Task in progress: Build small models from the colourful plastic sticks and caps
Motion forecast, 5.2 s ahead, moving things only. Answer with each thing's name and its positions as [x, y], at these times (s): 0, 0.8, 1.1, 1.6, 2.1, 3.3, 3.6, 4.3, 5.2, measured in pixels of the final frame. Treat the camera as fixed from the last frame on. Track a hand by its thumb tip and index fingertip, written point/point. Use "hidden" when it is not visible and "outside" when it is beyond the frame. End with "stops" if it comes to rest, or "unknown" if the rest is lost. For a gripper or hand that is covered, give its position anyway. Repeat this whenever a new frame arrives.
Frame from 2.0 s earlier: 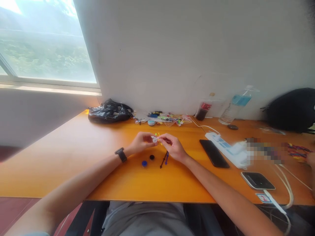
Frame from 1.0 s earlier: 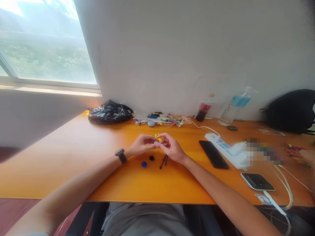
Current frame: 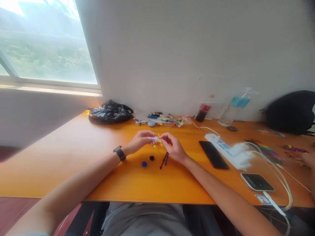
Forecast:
white plastic cap: [157, 139] [154, 134] [148, 128] [139, 122] [143, 127] [149, 138] stops
white plastic stick: [157, 140] [155, 130] [148, 127] [140, 122] [145, 125] [148, 134] [148, 137] stops
black plastic cap: [152, 158] [152, 158] [152, 158] [152, 158] [152, 158] [152, 158] [152, 158] [152, 154] [155, 147]
black plastic stick: [163, 161] [163, 161] [163, 161] [163, 161] [163, 161] [159, 157] [159, 151] [158, 146] [158, 146]
left hand: [156, 139]/[157, 137] [154, 134]/[154, 134] [149, 128]/[148, 128] [139, 122]/[138, 121] [146, 128]/[144, 127] [152, 138]/[150, 139] [155, 157]/[150, 153] [153, 161]/[153, 155] [157, 152]/[159, 149]
right hand: [161, 140]/[160, 140] [171, 134]/[172, 153] [166, 138]/[165, 154] [163, 140]/[161, 156] [159, 143]/[161, 153] [161, 157]/[163, 155] [161, 150]/[163, 151] [160, 148]/[158, 148] [158, 148]/[159, 145]

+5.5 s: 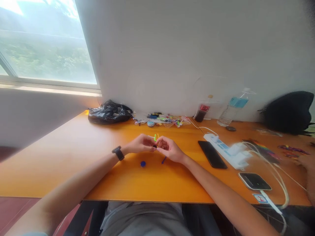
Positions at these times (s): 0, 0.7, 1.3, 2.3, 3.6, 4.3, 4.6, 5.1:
black plastic cap: [155, 146] [156, 140] [156, 137] [155, 134] hidden hidden hidden hidden
black plastic stick: [157, 144] [158, 140] [157, 138] [156, 134] [145, 139] [151, 148] stops
blue plastic stick: [164, 160] [164, 160] [164, 160] [164, 160] [166, 156] [160, 158] [159, 153] [158, 152]
left hand: [157, 151]/[159, 149] [155, 141]/[156, 139] [155, 138]/[154, 135] [155, 136]/[154, 134] [153, 141]/[152, 143] [152, 149]/[148, 149] [141, 167]/[148, 162] [144, 171]/[148, 166]
right hand: [156, 149]/[157, 146] [160, 141]/[161, 141] [167, 132]/[165, 130] [180, 126]/[172, 141] [168, 157]/[167, 154] [164, 159]/[165, 158] [164, 155]/[165, 154] [163, 151]/[162, 151]

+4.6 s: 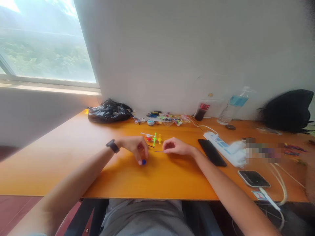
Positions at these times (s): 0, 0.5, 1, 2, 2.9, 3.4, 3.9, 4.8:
blue plastic cap: [144, 162] [145, 162] [155, 151] [156, 145] [154, 144] [156, 141] [155, 136] [151, 140]
blue plastic stick: [159, 151] [158, 150] [153, 154] [157, 145] [156, 144] [157, 141] [155, 137] [151, 140]
left hand: [141, 166]/[148, 160] [144, 169]/[149, 164] [155, 158]/[157, 151] [157, 149]/[159, 147] [156, 147]/[157, 145] [156, 145]/[156, 143] [156, 137]/[155, 135] [153, 138]/[151, 138]
right hand: [164, 153]/[165, 153] [162, 150]/[162, 150] [159, 151]/[159, 149] [157, 145]/[159, 144] [157, 146]/[158, 148] [159, 142]/[157, 144] [164, 136]/[162, 126] [167, 134]/[169, 150]

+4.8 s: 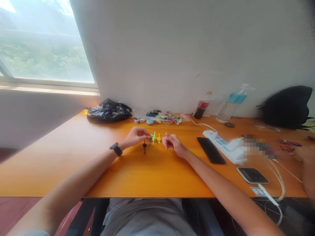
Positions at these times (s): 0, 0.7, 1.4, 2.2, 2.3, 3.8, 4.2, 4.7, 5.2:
blue plastic cap: [150, 140] [138, 126] [142, 132] [147, 140] stops
blue plastic stick: [150, 140] [141, 127] [143, 132] [146, 139] stops
red stick-and-cap model: [147, 139] [147, 139] [151, 144] [156, 150] [155, 149] hidden [153, 147] stops
yellow stick-and-cap model: [159, 138] [159, 139] [156, 141] [153, 144] [153, 143] [155, 142] stops
small clear plastic bag: hidden hidden hidden [143, 118] [143, 118] [138, 172] [144, 172] [148, 171] [141, 150]
left hand: [152, 137]/[150, 137] [139, 123]/[140, 124] [153, 140]/[155, 137] [146, 118]/[143, 121] [145, 118]/[143, 120] [138, 204]/[156, 146] [143, 197]/[161, 150] [146, 196]/[160, 152] [138, 162]/[145, 140]
right hand: [166, 133]/[168, 149] [159, 141]/[158, 135] [148, 160]/[150, 135] [149, 153]/[148, 136] [149, 153]/[148, 136] [158, 164]/[156, 174] [160, 174]/[152, 173] [160, 188]/[159, 198] [160, 149]/[156, 146]

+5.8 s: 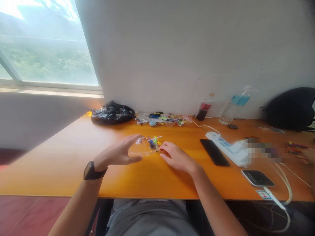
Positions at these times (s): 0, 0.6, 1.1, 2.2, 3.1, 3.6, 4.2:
red stick-and-cap model: [158, 148] [171, 148] [163, 150] hidden hidden hidden hidden
yellow stick-and-cap model: [159, 144] [159, 144] [159, 144] [160, 144] [163, 141] [166, 143] [132, 150]
small clear plastic bag: [143, 147] [143, 147] [152, 153] [127, 134] [145, 140] [150, 144] [128, 136]
left hand: [141, 156]/[146, 140] [142, 156]/[145, 138] [152, 163]/[158, 141] [139, 139]/[138, 122] [147, 150]/[149, 128] [151, 155]/[153, 130] [138, 138]/[141, 121]
right hand: [162, 154]/[160, 154] [173, 142]/[169, 145] [175, 151]/[169, 151] [167, 146]/[166, 147] [169, 145]/[164, 146] [185, 151]/[174, 151] [165, 155]/[158, 148]

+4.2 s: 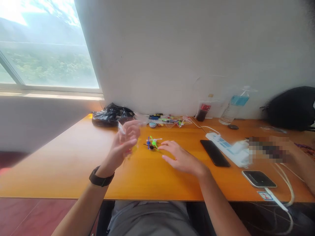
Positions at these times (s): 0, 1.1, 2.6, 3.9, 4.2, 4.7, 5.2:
black plastic cap: [151, 147] [176, 138] hidden hidden hidden hidden hidden
black plastic stick: [150, 146] [175, 137] hidden hidden hidden hidden hidden
green stick-and-cap model: [154, 144] [154, 144] [154, 144] [166, 149] [161, 150] [133, 136] [142, 132]
small clear plastic bag: [128, 138] [145, 138] hidden [154, 151] [154, 151] [125, 138] [134, 134]
left hand: [137, 139]/[140, 123] [148, 148]/[148, 130] unknown
right hand: [164, 156]/[158, 149] [194, 139]/[188, 133] [160, 159]/[157, 151] [182, 149]/[172, 144] [178, 153]/[167, 145] [168, 144]/[162, 138] [148, 151]/[146, 151]

